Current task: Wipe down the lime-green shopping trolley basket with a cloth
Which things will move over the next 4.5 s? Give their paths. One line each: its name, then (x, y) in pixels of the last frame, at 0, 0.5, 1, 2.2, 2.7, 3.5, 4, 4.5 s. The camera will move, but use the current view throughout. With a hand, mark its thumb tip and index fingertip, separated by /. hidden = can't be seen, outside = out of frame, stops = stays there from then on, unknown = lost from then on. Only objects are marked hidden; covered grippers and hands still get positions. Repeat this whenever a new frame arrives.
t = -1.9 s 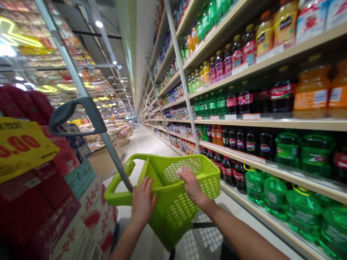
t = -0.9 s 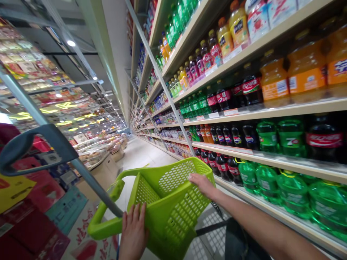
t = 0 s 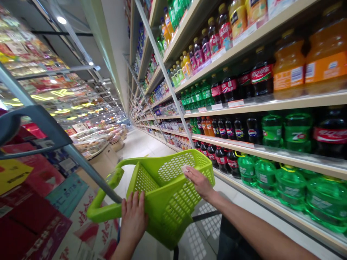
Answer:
crumpled whitish cloth: (186, 170) (164, 181) (124, 204) (175, 203) (188, 189) (201, 183) (212, 160) (206, 161)
left hand: (140, 212)/(142, 193) (142, 213)/(143, 193) (108, 223)/(107, 206) (153, 214)/(155, 195) (170, 202)/(172, 186) (186, 195)/(186, 179) (194, 193)/(196, 177) (186, 197)/(187, 180)
right hand: (194, 180)/(184, 174) (172, 190)/(161, 186) (130, 217)/(119, 215) (181, 210)/(172, 207) (196, 194)/(185, 190) (208, 187)/(199, 183) (220, 169)/(212, 164) (216, 171)/(207, 165)

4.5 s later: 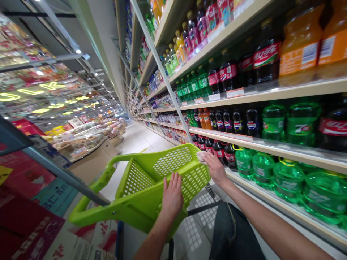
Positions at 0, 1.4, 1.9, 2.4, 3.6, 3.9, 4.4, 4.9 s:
lime-green shopping trolley: (157, 186) (152, 206) (151, 206) (152, 208) (120, 221) (117, 225) (115, 225) (118, 219)
crumpled whitish cloth: (201, 156) (100, 187) (103, 209) (128, 201) (129, 193) (136, 196) (105, 208) (111, 209)
left hand: (179, 194)/(180, 177) (93, 226)/(92, 221) (98, 228)/(97, 222) (105, 224)/(100, 221) (138, 215)/(127, 190) (133, 205)/(136, 193) (109, 229)/(119, 207) (109, 215)/(117, 203)
right hand: (211, 166)/(203, 160) (109, 190)/(100, 191) (106, 225)/(95, 231) (139, 205)/(123, 209) (133, 193)/(123, 188) (136, 177)/(135, 160) (142, 193)/(138, 187) (114, 204)/(117, 207)

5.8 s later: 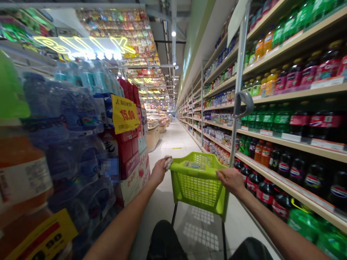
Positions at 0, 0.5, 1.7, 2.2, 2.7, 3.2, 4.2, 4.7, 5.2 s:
crumpled whitish cloth: (168, 162) hidden (205, 166) (208, 165) (207, 169) (211, 165) (203, 156) (205, 172) (209, 161)
right hand: (217, 172)/(218, 176) (225, 170)/(226, 177) (221, 167)/(222, 174) (221, 168)/(219, 172) (217, 163)/(213, 160) (217, 169)/(211, 162) (205, 158)/(202, 153) (215, 176)/(209, 174) (208, 163)/(208, 163)

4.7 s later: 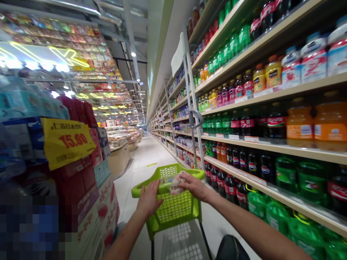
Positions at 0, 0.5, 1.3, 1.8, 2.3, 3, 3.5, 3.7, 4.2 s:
crumpled whitish cloth: (176, 186) (178, 173) (199, 167) (196, 169) (195, 167) (171, 176) (169, 179) (182, 170) (162, 182)
left hand: (159, 199)/(160, 180) (163, 200)/(162, 180) (165, 200)/(163, 179) (152, 202)/(152, 183) (155, 202)/(155, 183) (159, 201)/(159, 182) (157, 204)/(158, 184) (156, 205)/(157, 184) (161, 194)/(160, 178)
right hand: (185, 188)/(179, 187) (177, 176)/(177, 176) (198, 172)/(191, 168) (197, 173)/(189, 168) (195, 172)/(187, 168) (180, 182)/(172, 178) (177, 183)/(169, 180) (187, 178)/(179, 175) (162, 188)/(157, 174)

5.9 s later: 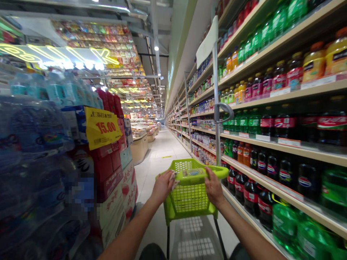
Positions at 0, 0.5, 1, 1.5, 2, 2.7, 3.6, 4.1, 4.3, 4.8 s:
crumpled whitish cloth: (173, 181) (198, 175) (195, 173) (200, 174) (198, 172) (180, 172) (186, 174) (184, 174) (170, 177) (198, 182)
left hand: (175, 177)/(178, 173) (197, 176)/(199, 172) (198, 175)/(200, 174) (199, 177)/(201, 174) (196, 174)/(198, 172) (181, 170)/(184, 170) (186, 172)/(189, 169) (184, 174)/(187, 173) (168, 173)/(170, 177) (195, 182)/(199, 181)
right hand: (205, 178)/(204, 167) (208, 176)/(208, 166) (211, 179)/(210, 167) (213, 177)/(211, 166) (211, 178)/(208, 167) (213, 177)/(211, 167) (213, 177)/(210, 168) (210, 179)/(205, 171) (205, 179)/(202, 172) (211, 170)/(206, 168)

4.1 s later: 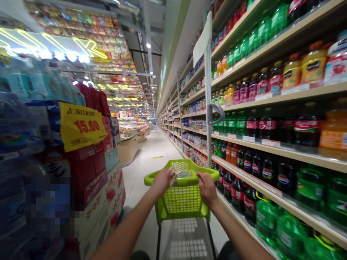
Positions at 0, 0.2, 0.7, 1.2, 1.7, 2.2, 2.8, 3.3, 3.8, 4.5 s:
lime-green shopping trolley: (183, 189) (184, 190) (177, 191) (170, 189) (173, 191) (174, 191) (175, 188) (171, 193) (172, 193) (174, 193)
crumpled whitish cloth: (173, 176) (159, 180) (188, 185) (200, 179) (198, 177) (195, 181) (191, 185) (219, 159) (207, 174) (204, 200)
left hand: (174, 177)/(177, 175) (157, 176)/(159, 180) (185, 184)/(189, 184) (195, 181)/(199, 176) (195, 182)/(198, 177) (191, 187)/(195, 180) (187, 180)/(189, 175) (175, 194)/(171, 182) (173, 206)/(170, 187) (201, 200)/(200, 199)
right hand: (200, 180)/(196, 173) (195, 180)/(192, 174) (201, 172)/(196, 170) (204, 177)/(198, 175) (220, 170)/(215, 169) (223, 169)/(219, 165) (205, 180)/(205, 167) (216, 165)/(212, 160) (209, 188)/(202, 182) (210, 187)/(206, 186)

